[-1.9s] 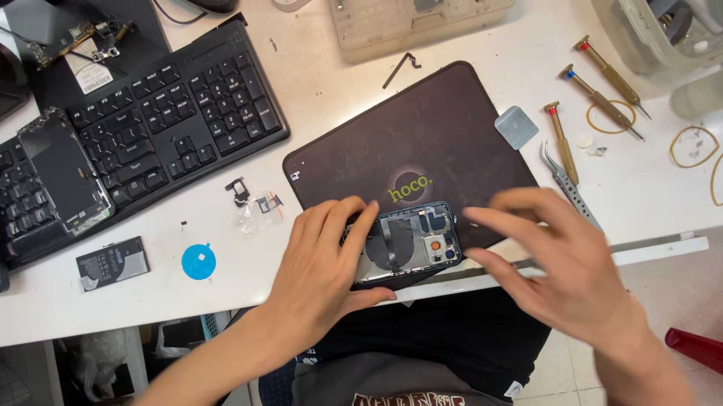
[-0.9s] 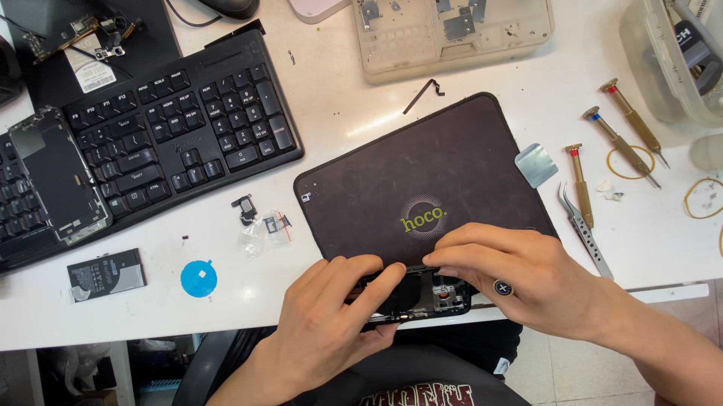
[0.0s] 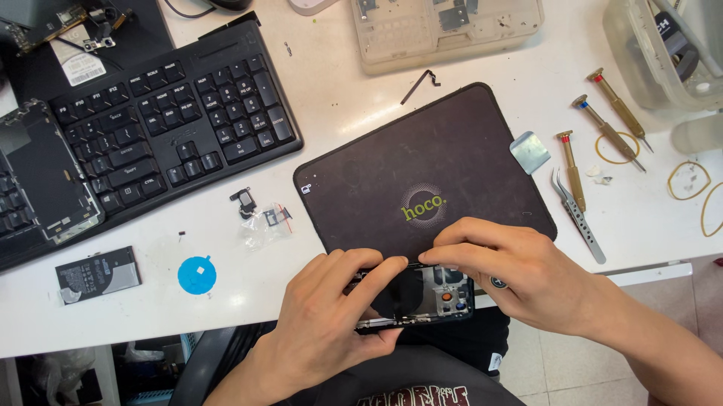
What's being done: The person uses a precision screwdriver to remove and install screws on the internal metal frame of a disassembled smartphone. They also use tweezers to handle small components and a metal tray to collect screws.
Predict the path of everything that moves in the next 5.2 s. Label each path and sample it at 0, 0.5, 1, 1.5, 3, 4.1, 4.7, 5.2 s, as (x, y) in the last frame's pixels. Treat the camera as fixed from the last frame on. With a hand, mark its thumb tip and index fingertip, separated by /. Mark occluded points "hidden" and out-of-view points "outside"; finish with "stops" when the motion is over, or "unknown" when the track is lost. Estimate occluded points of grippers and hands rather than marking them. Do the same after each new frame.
blue smartphone housing: (407, 295) (406, 295) (403, 296) (403, 299) (412, 261) stops
brass precision screwdriver with black collar: (497, 281) (495, 283) (493, 286) (488, 285) (434, 287) (424, 284) (414, 282) (409, 280)
left hand: (398, 333)/(400, 262) (395, 332)/(397, 263) (393, 326)/(386, 264) (395, 338)/(385, 262) (415, 312)/(389, 247) (413, 310)/(391, 247) (405, 313)/(389, 249) (403, 314)/(387, 248)
right hand: (460, 269)/(427, 255) (459, 273)/(427, 257) (454, 276)/(423, 262) (454, 275)/(428, 254) (422, 289)/(429, 295) (402, 317)/(413, 288) (410, 294)/(396, 265) (406, 305)/(386, 276)

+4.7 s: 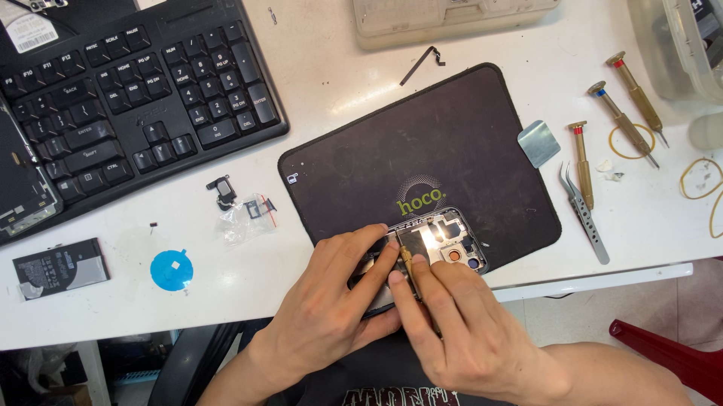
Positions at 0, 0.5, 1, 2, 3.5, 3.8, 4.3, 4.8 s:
blue smartphone housing: (413, 258) (412, 261) (409, 264) (404, 268) stops
left hand: (407, 318)/(391, 250) (405, 320)/(389, 250) (406, 324)/(387, 251) (406, 318)/(385, 257) (408, 312)/(367, 234) stops
right hand: (412, 299)/(399, 270) (407, 310)/(388, 281) (409, 304)/(391, 280) (418, 310)/(402, 283) (437, 290)/(432, 287) (424, 309)/(422, 298) (416, 302)/(409, 298) (412, 308)/(403, 299)

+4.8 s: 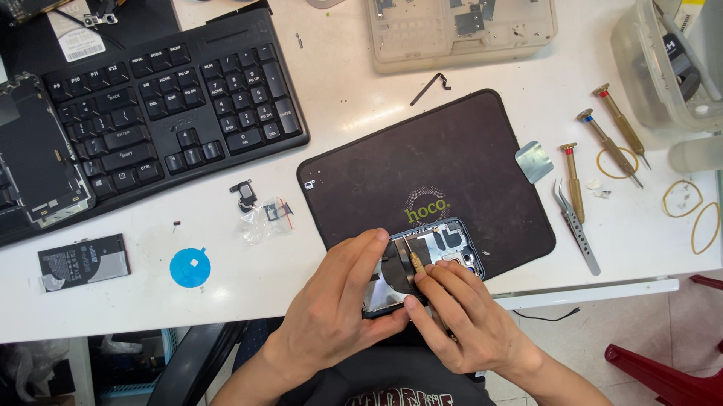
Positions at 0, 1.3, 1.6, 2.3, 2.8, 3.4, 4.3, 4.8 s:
right hand: (417, 308)/(409, 297) (419, 308)/(411, 296) (417, 303)/(411, 295) (415, 303)/(410, 295) (417, 303)/(411, 294) (416, 300)/(409, 290) (408, 311)/(395, 292) (421, 298)/(412, 278)

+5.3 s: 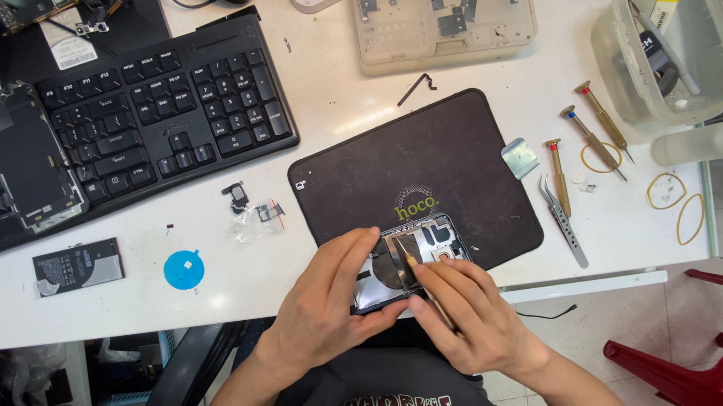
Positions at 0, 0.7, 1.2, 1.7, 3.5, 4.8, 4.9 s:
brass precision screwdriver with black collar: (427, 286) (502, 272) (496, 268) (503, 259) (574, 167) (358, 389) (352, 393)
left hand: (404, 305)/(377, 233) (447, 305)/(433, 274) (448, 299)/(440, 287) (389, 270)/(388, 257) (46, 351)/outside outside outside
right hand: (425, 307)/(420, 298) (540, 256)/(505, 222) (530, 250)/(496, 223) (539, 250)/(523, 220) (587, 175)/(609, 152) outside/(291, 390) outside/(296, 379)

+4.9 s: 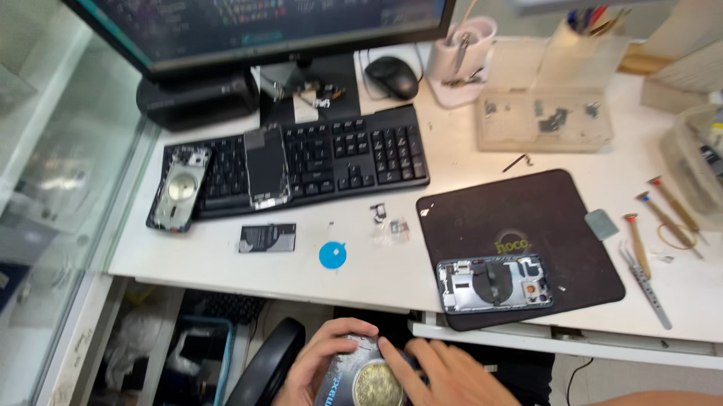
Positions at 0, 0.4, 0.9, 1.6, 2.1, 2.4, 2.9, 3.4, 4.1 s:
brass precision screwdriver with black collar: (435, 369) (410, 377) (413, 388) (479, 384) (523, 381) (501, 350) (468, 297) (522, 267) (492, 208)
gold metal tin of screws: (367, 381) (388, 375) (400, 395) outside outside outside (359, 298) (369, 262) (377, 253)
tin lid with round window: (367, 379) (387, 373) (411, 395) outside outside (473, 400) hidden hidden hidden
small clear zip bag: (391, 232) (391, 232) (391, 232) (391, 232) (391, 232) (391, 232) (391, 232) (413, 204) (412, 204)
left hand: (350, 392)/(360, 340) (364, 358)/(412, 338) (394, 379)/(414, 366) (394, 391)/(420, 368) (397, 384)/(432, 352) (387, 343)/(423, 318) (384, 241)/(400, 242) (407, 243)/(414, 220) (410, 248)/(395, 232)
right hand: (412, 388)/(390, 344) (380, 380)/(396, 354) (393, 384)/(408, 379) (425, 402)/(452, 382) (505, 387)/(495, 375) (482, 357)/(466, 341) (463, 302)/(446, 279) (512, 268)/(494, 256) (514, 189)/(479, 210)

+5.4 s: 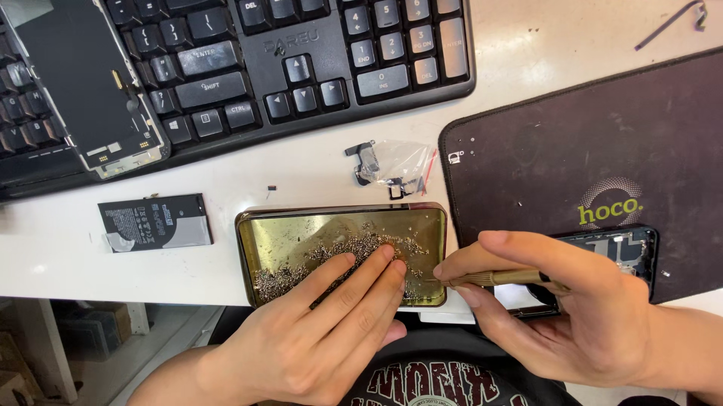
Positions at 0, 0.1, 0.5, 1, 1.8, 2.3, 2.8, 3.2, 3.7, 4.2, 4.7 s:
brass precision screwdriver with black collar: (503, 277) (501, 276) (501, 276) (493, 278) (488, 277) (477, 270) (497, 247) (499, 251) (494, 249) (497, 251) (497, 258)
left hand: (398, 331)/(387, 278) (399, 330)/(388, 283) (405, 320)/(388, 277) (400, 317)/(384, 287) (405, 320)/(401, 291) (387, 307)/(384, 290) (422, 315)/(414, 297) (415, 308)/(412, 301) (417, 312)/(409, 299) (407, 308)/(401, 303) (413, 311)/(402, 312)
right hand: (473, 289)/(497, 218) (474, 288)/(497, 219) (476, 283)/(504, 215) (466, 293)/(484, 227) (467, 286)/(496, 217) (454, 278)/(476, 216) (489, 256)/(503, 173) (489, 259)/(506, 174) (487, 256)/(504, 171) (488, 261)/(506, 173) (489, 268)/(506, 182)

